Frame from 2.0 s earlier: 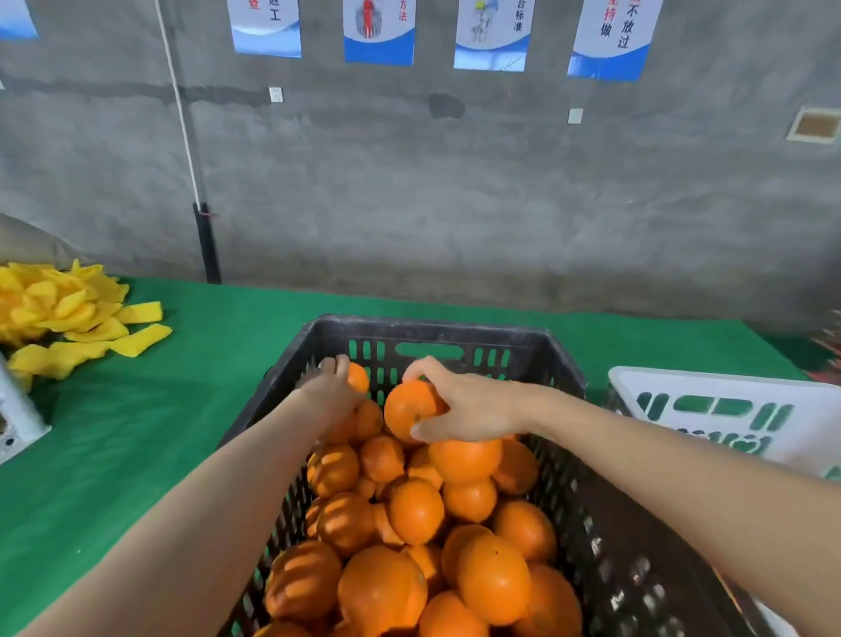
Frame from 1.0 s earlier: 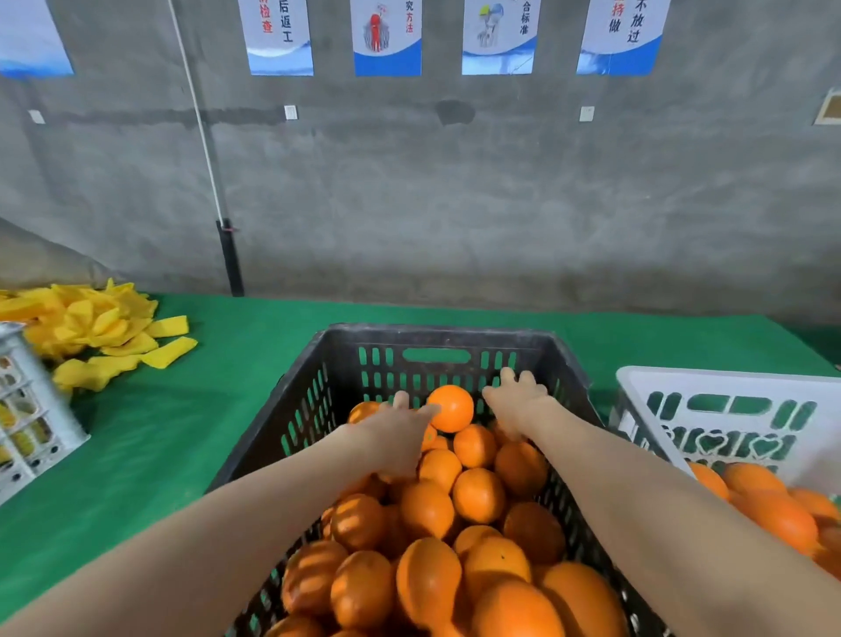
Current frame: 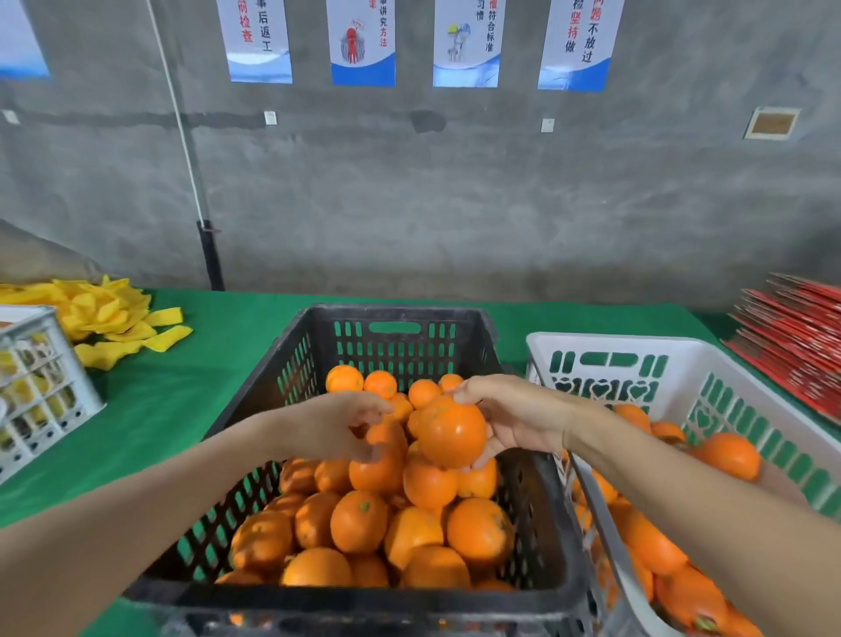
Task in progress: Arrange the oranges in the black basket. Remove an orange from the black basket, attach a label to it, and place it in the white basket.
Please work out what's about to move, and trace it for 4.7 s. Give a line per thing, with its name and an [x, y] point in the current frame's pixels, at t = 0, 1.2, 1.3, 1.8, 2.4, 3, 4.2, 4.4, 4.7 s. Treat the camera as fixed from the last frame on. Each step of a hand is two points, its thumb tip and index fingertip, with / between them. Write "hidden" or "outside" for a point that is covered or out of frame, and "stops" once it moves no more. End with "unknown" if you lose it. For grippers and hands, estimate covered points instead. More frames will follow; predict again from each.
orange: [452, 432] outside outside outside outside outside outside outside outside
left hand: [376, 459]/[395, 424] outside outside outside outside/[634, 562] [716, 602]/[676, 600] [768, 629]/[731, 593] outside/[727, 583] outside/[715, 609]
right hand: [446, 401]/[428, 408] outside outside outside outside outside [781, 634]/outside [781, 634]/outside outside/[740, 582]

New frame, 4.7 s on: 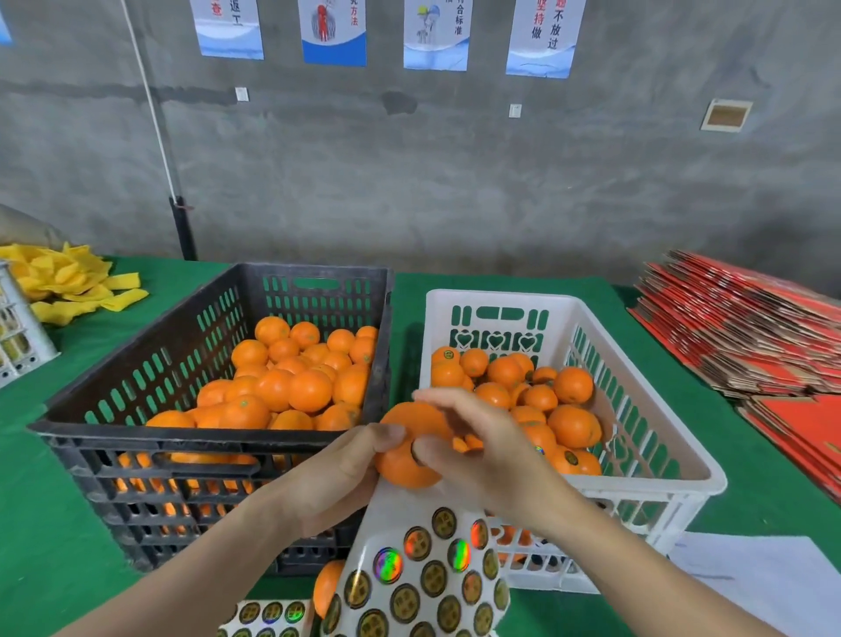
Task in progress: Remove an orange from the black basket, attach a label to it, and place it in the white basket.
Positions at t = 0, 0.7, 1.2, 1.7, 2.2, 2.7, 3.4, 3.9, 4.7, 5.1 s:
orange: [415, 444] [537, 389] [545, 389] stops
orange: hidden hidden hidden hidden hidden [319, 388] [346, 378] [371, 389] [382, 395] [378, 393]
sheet of round stickers: [418, 562] [450, 480] [436, 502] [366, 523] [323, 498] [366, 510] [405, 526] [436, 542] [454, 556] [451, 553]
round gold sticker: [419, 450] [521, 398] [551, 383] stops
round gold sticker: hidden hidden [448, 434] [406, 467] [344, 331] [354, 340] [387, 398] [391, 406] [406, 403] [395, 390]
left hand: [413, 427]/[442, 436] [425, 416]/[442, 406] [420, 404]/[438, 412] [388, 437]/[404, 449] [349, 386]/[342, 405] [309, 416]/[320, 367] [369, 407]/[360, 342] [371, 383]/[389, 373] [386, 380]/[397, 365] [403, 396]/[398, 371]
right hand: [410, 439]/[407, 388] [528, 385]/[540, 377] [440, 431]/[427, 410] [407, 452]/[409, 447] [348, 407]/[343, 316] [361, 427]/[352, 333] [393, 390]/[381, 396] [399, 399]/[386, 403] [400, 435]/[396, 399] [402, 440]/[386, 374]

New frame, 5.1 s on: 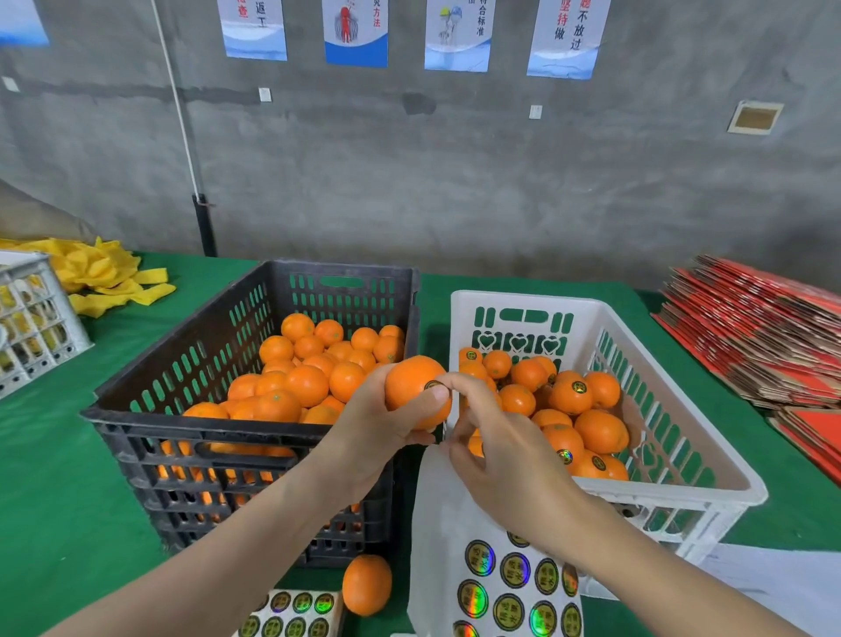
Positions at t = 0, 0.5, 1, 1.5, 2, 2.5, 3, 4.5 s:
orange: [417, 391] [470, 399] [518, 333] [501, 364] hidden hidden hidden hidden
orange: hidden hidden hidden hidden hidden hidden [282, 401] [446, 416]
sheet of round stickers: [493, 552] [501, 535] [480, 481] [437, 488] [450, 510] [429, 592] [418, 537] [534, 567]
round gold sticker: [435, 389] [469, 415] [507, 332] hidden hidden hidden hidden hidden
round gold sticker: hidden hidden hidden hidden [468, 463] [422, 417] [421, 387] [476, 439]
left hand: [445, 395]/[435, 370] [483, 411]/[477, 372] [466, 443]/[482, 447] [419, 425]/[442, 430] [444, 434]/[470, 435] [439, 541]/[460, 530] [276, 414]/[281, 388] [459, 408]/[462, 393]
right hand: [441, 438]/[427, 372] [470, 407]/[450, 401] [507, 325]/[525, 338] [497, 358]/[523, 340] [463, 463]/[451, 447] [431, 498]/[417, 424] [428, 481]/[419, 377] [484, 425]/[482, 439]

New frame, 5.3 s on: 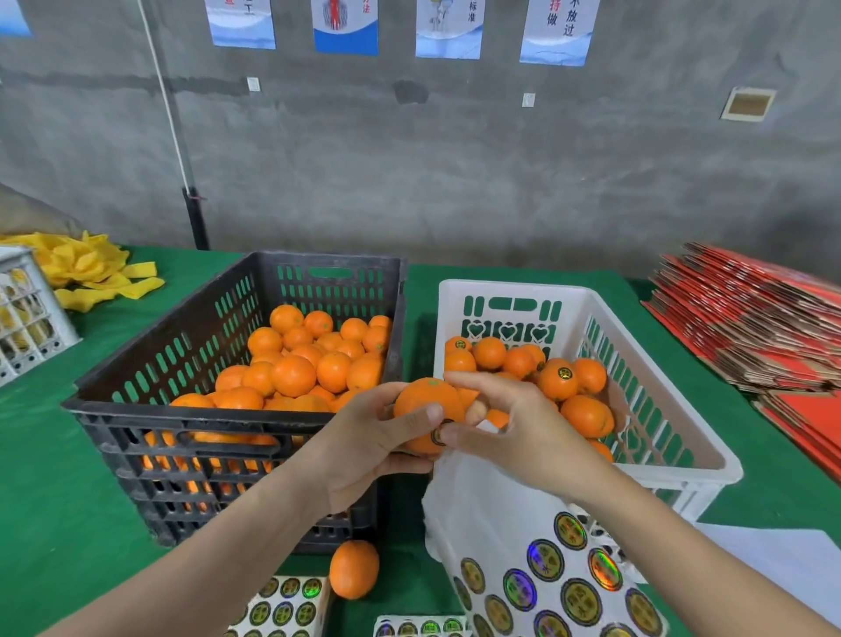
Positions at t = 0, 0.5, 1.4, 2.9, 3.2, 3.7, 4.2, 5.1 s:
orange: [428, 415] [453, 397] [516, 357] hidden hidden hidden hidden hidden
orange: hidden hidden hidden hidden hidden hidden [359, 407] [400, 334]
sheet of round stickers: [532, 549] [532, 542] [378, 485] [383, 545] [438, 578] [473, 587] stops
round gold sticker: [442, 433] [476, 400] hidden hidden hidden hidden hidden hidden
round gold sticker: hidden hidden hidden [388, 386] [389, 368] [389, 343] [406, 323] [426, 346]
left hand: [438, 411]/[445, 394] [459, 415]/[479, 405] [401, 388]/[421, 375] [427, 465]/[421, 491] [305, 364]/[305, 382] [342, 411]/[331, 396] [366, 417]/[359, 399] [414, 333]/[408, 289]
right hand: [437, 431]/[436, 364] [455, 407]/[450, 368] [505, 355]/[528, 334] [410, 491]/[386, 383] [418, 547]/[397, 443] [410, 404]/[389, 344] [409, 371]/[404, 319] [426, 342]/[427, 344]

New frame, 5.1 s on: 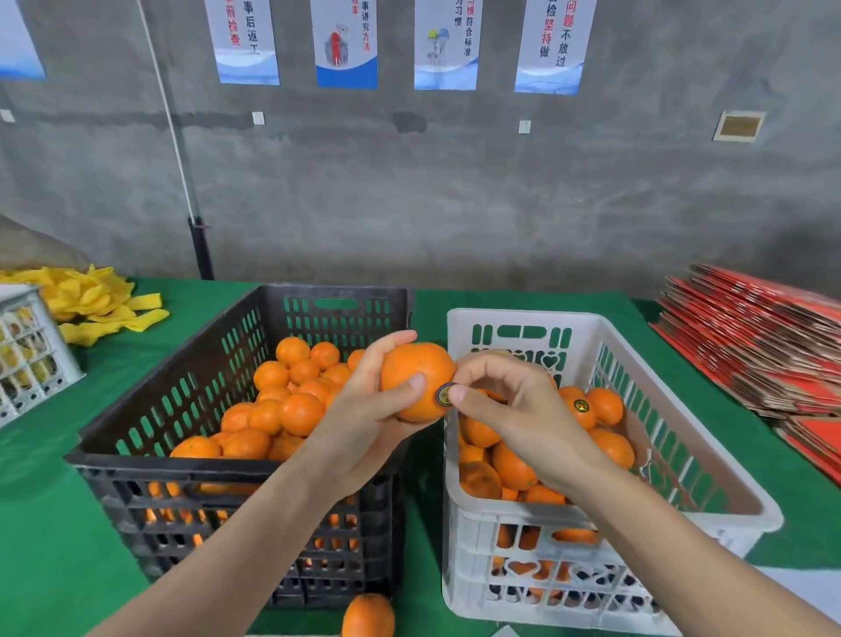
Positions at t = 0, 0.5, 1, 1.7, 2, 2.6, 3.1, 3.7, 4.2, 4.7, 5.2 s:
orange: [418, 381] [431, 406] [468, 370] hidden hidden hidden hidden hidden hidden hidden hidden
orange: hidden hidden hidden [378, 420] [384, 426] [344, 362] [423, 454] [437, 533] [428, 450] [428, 452] [446, 470]
sheet of round stickers: [506, 632] [506, 632] [506, 632] [506, 632] [506, 632] [506, 632] outside [485, 586] [478, 529] [477, 569] [492, 598]
round gold sticker: [445, 394] [455, 409] [478, 380] hidden hidden hidden hidden hidden hidden hidden hidden
round gold sticker: hidden hidden hidden hidden hidden hidden hidden hidden [450, 475] [453, 497] [473, 403]
left hand: [434, 381]/[424, 332] [451, 400]/[442, 355] [412, 362]/[430, 360] [359, 387]/[365, 368] [379, 447]/[382, 409] [375, 369]/[338, 337] [454, 465]/[432, 423] [443, 534]/[473, 497] [429, 429]/[458, 423] [422, 408]/[471, 463] [444, 419]/[486, 458]
right hand: [445, 389]/[446, 392] [444, 408]/[450, 396] [449, 398]/[460, 329] [547, 374]/[555, 348] [466, 348]/[450, 323] [429, 560]/[417, 548] outside [456, 488]/[469, 475] [460, 483]/[460, 461] [464, 491]/[459, 488] [452, 489]/[468, 404]

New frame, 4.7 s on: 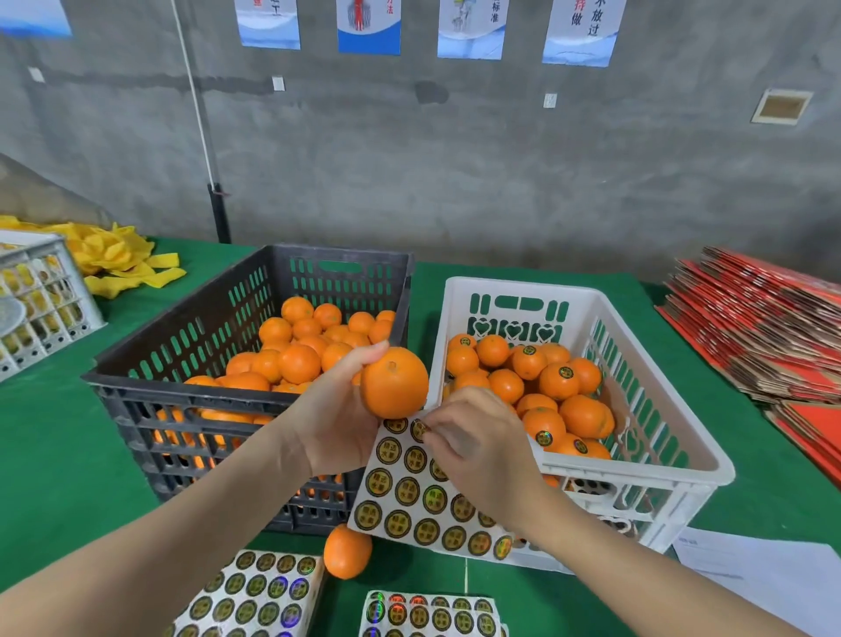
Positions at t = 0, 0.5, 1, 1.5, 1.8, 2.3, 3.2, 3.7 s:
orange: [394, 382] [409, 399] [423, 418] [420, 404] [418, 424] [464, 352] hidden hidden
sheet of round stickers: [434, 489] [443, 512] [456, 500] [438, 492] [426, 501] [419, 486] [415, 473] [402, 453]
round gold sticker: [420, 429] [436, 339] [454, 352] [433, 403] hidden hidden hidden hidden
left hand: [395, 346]/[438, 400] [413, 356]/[454, 398] [413, 409]/[441, 430] [415, 393]/[447, 407] [425, 412]/[445, 431] [417, 411]/[427, 441] [393, 425]/[398, 362] [311, 391]/[316, 370]
right hand: [431, 426]/[426, 422] [411, 412]/[433, 341] [436, 406]/[448, 349] [423, 391]/[429, 401] [408, 413]/[444, 324] [446, 350]/[454, 320] [409, 431]/[390, 393] [409, 412]/[400, 394]

